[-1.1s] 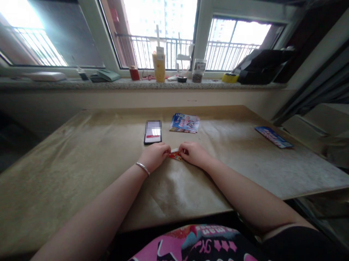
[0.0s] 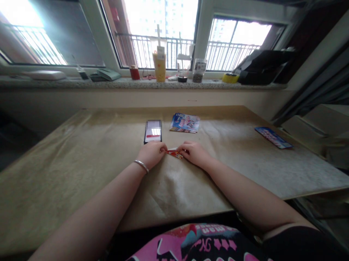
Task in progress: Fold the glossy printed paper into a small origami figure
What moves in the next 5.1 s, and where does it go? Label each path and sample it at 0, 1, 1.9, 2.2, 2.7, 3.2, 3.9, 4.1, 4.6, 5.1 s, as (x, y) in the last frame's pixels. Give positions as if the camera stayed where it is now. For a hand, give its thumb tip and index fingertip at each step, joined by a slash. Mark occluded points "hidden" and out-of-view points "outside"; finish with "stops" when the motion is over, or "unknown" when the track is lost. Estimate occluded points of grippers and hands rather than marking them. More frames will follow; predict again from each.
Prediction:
left hand: (163, 151)/(166, 152) (166, 151)/(165, 153) (173, 153)/(175, 155) (170, 152)/(172, 154) (167, 151)/(168, 152) (175, 151)/(171, 149) (171, 153)/(172, 155) (168, 154)/(173, 156) stops
right hand: (181, 151)/(178, 153) (186, 154)/(185, 154) (185, 154)/(185, 155) (183, 154)/(184, 155) (185, 153)/(182, 154) (183, 150)/(183, 150) (183, 153)/(182, 154) (184, 153)/(182, 154) (187, 154)/(182, 156) (188, 155)/(184, 152)

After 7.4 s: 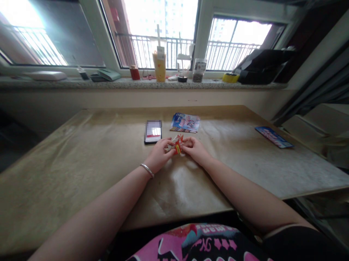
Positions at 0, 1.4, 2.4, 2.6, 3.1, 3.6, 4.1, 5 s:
red and orange folded glossy paper: (178, 144) (175, 151) (176, 149) (176, 150) (177, 149) (177, 150) (179, 150) (180, 149)
right hand: (179, 147)/(182, 143) (180, 147)/(180, 146) (181, 143)/(181, 144) (183, 142)/(182, 144) (181, 143)/(187, 142) (180, 148)/(179, 143) (182, 147)/(178, 142) (178, 155)/(180, 142)

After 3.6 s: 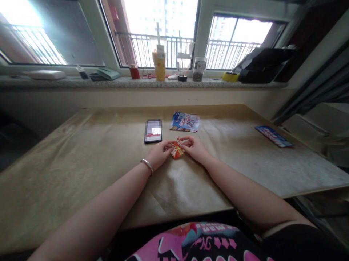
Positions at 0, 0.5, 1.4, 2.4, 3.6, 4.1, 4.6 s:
left hand: (174, 149)/(177, 144) (174, 151)/(177, 146) (177, 151)/(177, 148) (174, 152)/(177, 152) (173, 165)/(182, 156) (169, 163)/(180, 159) (167, 162)/(179, 160)
right hand: (180, 147)/(179, 142) (182, 146)/(178, 141) (178, 154)/(180, 141) (178, 151)/(177, 141) (182, 147)/(177, 141) stops

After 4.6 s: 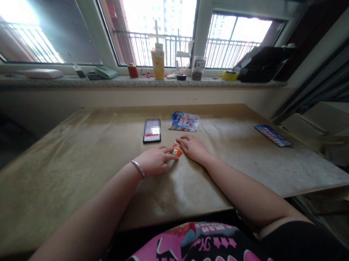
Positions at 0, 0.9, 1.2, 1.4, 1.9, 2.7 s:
left hand: (166, 162)/(178, 159) (177, 159)/(179, 148) (177, 156)/(178, 148) (174, 155)/(176, 151) (172, 152)/(176, 150) (171, 152)/(172, 152)

